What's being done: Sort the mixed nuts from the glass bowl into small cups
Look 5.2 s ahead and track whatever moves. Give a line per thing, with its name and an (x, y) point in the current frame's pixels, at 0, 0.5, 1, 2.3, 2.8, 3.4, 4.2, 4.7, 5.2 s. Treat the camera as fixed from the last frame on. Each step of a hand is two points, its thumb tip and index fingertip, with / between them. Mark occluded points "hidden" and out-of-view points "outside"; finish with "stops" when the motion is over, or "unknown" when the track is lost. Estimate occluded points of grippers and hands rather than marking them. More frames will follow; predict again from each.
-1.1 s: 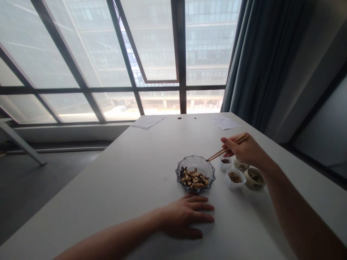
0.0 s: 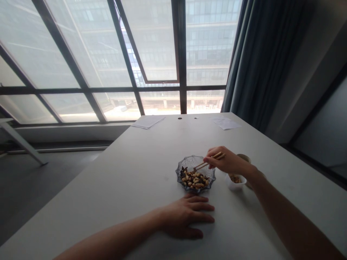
pair of wooden chopsticks: (209, 161) (212, 159) (213, 156) (216, 157) (240, 144) (228, 146) (218, 156) (255, 152) (225, 157)
right hand: (202, 160)/(206, 166) (204, 153)/(210, 164) (205, 151)/(214, 159) (206, 150)/(217, 161) (230, 135)/(233, 146) (220, 140)/(223, 148) (210, 148)/(217, 157) (242, 138)/(248, 146) (213, 151)/(220, 160)

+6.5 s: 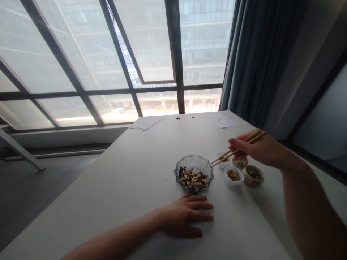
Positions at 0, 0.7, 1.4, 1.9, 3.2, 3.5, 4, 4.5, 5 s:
pair of wooden chopsticks: (237, 149) (216, 159) (216, 160) (216, 160) (242, 138) (212, 158) (211, 160) (247, 145) (244, 144)
right hand: (225, 142)/(229, 150) (205, 154)/(215, 162) (205, 154)/(214, 163) (203, 154)/(213, 162) (232, 128)/(236, 136) (203, 154)/(211, 161) (201, 157)/(209, 165) (233, 136)/(238, 144) (232, 135)/(236, 144)

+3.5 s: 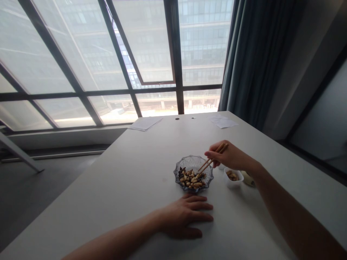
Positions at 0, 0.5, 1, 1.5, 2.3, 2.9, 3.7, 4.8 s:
pair of wooden chopsticks: (212, 159) (211, 161) (246, 146) (243, 145) (216, 153) (240, 139) (211, 158) (218, 159)
right hand: (203, 154)/(211, 162) (201, 157)/(209, 165) (232, 136)/(237, 145) (231, 135)/(235, 144) (208, 142)/(214, 153) (228, 130)/(234, 138) (200, 149)/(207, 160) (208, 156)/(216, 163)

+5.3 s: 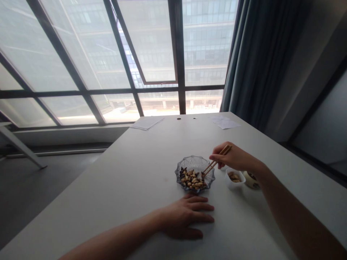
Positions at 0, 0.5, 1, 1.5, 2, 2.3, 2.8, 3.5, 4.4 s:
pair of wooden chopsticks: (216, 160) (216, 159) (249, 139) (218, 160) (214, 159) (221, 151) (237, 142) (248, 141) (212, 160)
right hand: (207, 158)/(214, 165) (206, 151)/(215, 161) (238, 129)/(244, 138) (209, 159)/(215, 164) (205, 151)/(212, 161) (213, 142)/(218, 152) (231, 128)/(232, 139) (236, 129)/(241, 138) (203, 155)/(212, 162)

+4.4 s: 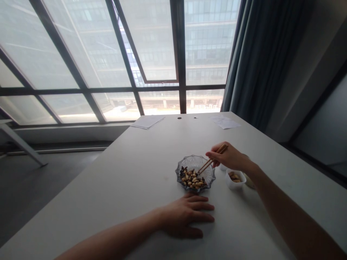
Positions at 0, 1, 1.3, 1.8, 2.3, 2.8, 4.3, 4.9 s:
pair of wooden chopsticks: (213, 160) (285, 147) (280, 145) (217, 158) (213, 159) (257, 143) (260, 143) (210, 162)
right hand: (204, 154)/(212, 162) (268, 130)/(276, 142) (264, 128)/(270, 139) (207, 150)/(214, 159) (203, 151)/(210, 160) (245, 131)/(249, 142) (243, 134)/(250, 143) (201, 159)/(210, 165)

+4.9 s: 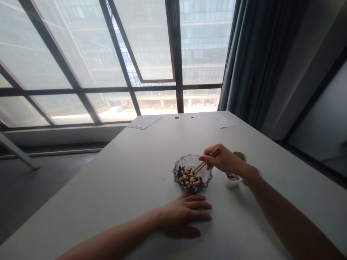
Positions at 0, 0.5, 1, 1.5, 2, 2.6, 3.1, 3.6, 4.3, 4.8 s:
pair of wooden chopsticks: (207, 162) (221, 151) (272, 147) (264, 145) (215, 158) (209, 163) (254, 146) (257, 150) (221, 156) (212, 159)
right hand: (198, 158)/(206, 165) (212, 145)/(220, 155) (256, 135)/(265, 145) (248, 134)/(256, 142) (205, 154)/(214, 164) (198, 162)/(208, 170) (239, 139)/(243, 147) (240, 142)/(252, 148) (209, 148)/(218, 158) (199, 154)/(208, 161)

